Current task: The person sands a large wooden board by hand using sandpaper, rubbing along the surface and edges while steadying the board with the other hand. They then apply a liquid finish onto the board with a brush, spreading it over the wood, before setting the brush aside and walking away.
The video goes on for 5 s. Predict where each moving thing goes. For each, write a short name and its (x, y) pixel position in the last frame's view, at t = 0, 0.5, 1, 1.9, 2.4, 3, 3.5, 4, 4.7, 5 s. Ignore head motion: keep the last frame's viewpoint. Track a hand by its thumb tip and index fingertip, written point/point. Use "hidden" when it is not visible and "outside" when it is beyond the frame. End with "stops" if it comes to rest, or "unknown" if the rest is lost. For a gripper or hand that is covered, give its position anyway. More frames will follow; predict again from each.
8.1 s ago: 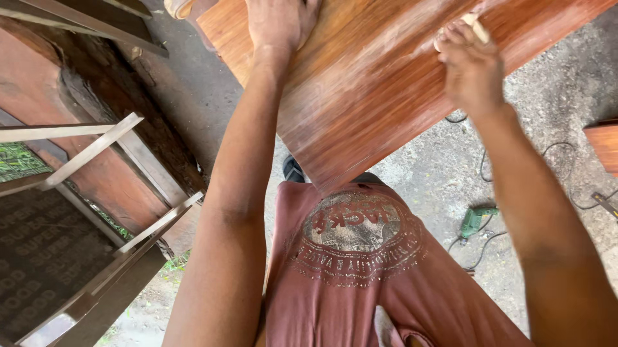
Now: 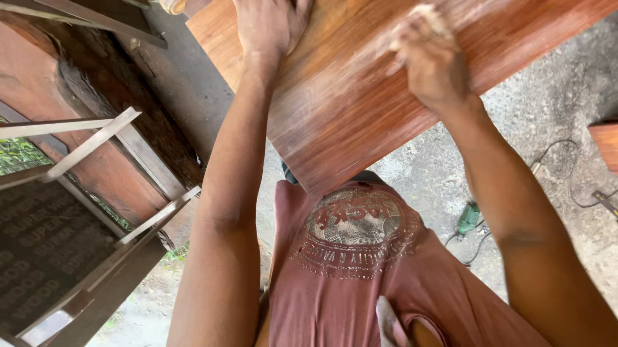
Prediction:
large reddish wooden board: (372, 67) (372, 67) (372, 67) (365, 71) (415, 34) outside (482, 4) outside outside outside
pale folded sandpaper: (421, 23) (339, 85) (390, 125) (523, 180) outside outside outside outside outside outside
right hand: (422, 44)/(416, 42) (347, 95)/(338, 88) (386, 143)/(386, 129) (517, 190)/(521, 179) outside outside outside outside outside outside/(613, 23)

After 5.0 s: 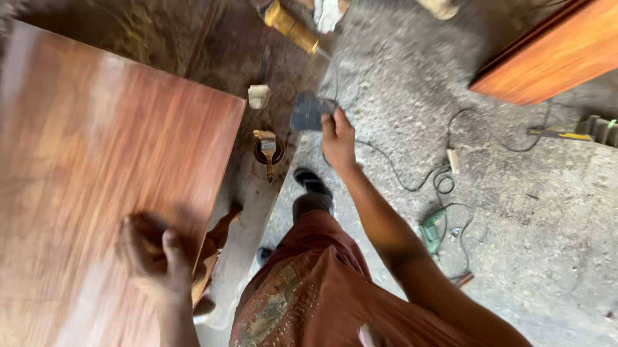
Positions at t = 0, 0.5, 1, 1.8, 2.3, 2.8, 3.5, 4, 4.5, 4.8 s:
large reddish wooden board: (106, 193) outside stops
dark sandpaper with olive backing: (311, 113) (251, 281) (186, 308) (192, 196) (220, 99) (187, 129) (222, 155) (237, 155) (175, 210) (157, 193)
left hand: (170, 231)/(131, 217) (209, 305)/(213, 278) (173, 303)/(181, 308) (86, 233)/(32, 221) (84, 234)/(32, 224) (82, 235)/(32, 225) (81, 234)/(32, 224) (79, 235)/(27, 229) (77, 234)/(28, 230) (68, 228)/(31, 229)
right hand: (323, 116)/(329, 126) (272, 285)/(265, 273) (210, 311)/(192, 311) (209, 205)/(210, 205) (221, 129)/(215, 129) (196, 141)/(198, 145) (211, 184)/(202, 170) (234, 182)/(227, 184) (207, 168)/(207, 168) (214, 106)/(223, 109)

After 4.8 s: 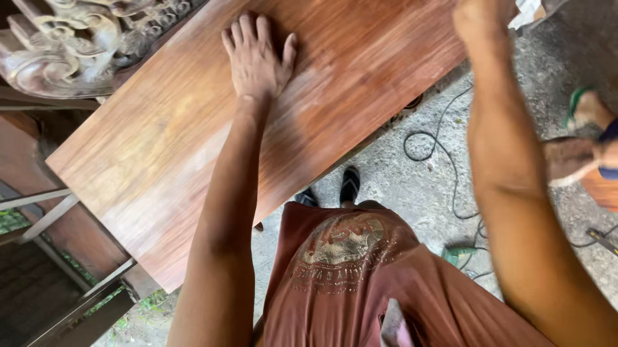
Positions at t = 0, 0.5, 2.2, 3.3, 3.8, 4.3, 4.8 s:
dark sandpaper with olive backing: (353, 56) outside hidden outside outside outside outside
left hand: (290, 34)/(261, 17) (288, 32)/(253, 9) (296, 31)/(262, 6) (238, 31)/(232, 25) (239, 26)/(216, 23) (245, 26)/(215, 24) (244, 33)/(214, 29)
right hand: (448, 12)/(448, 21) outside unknown

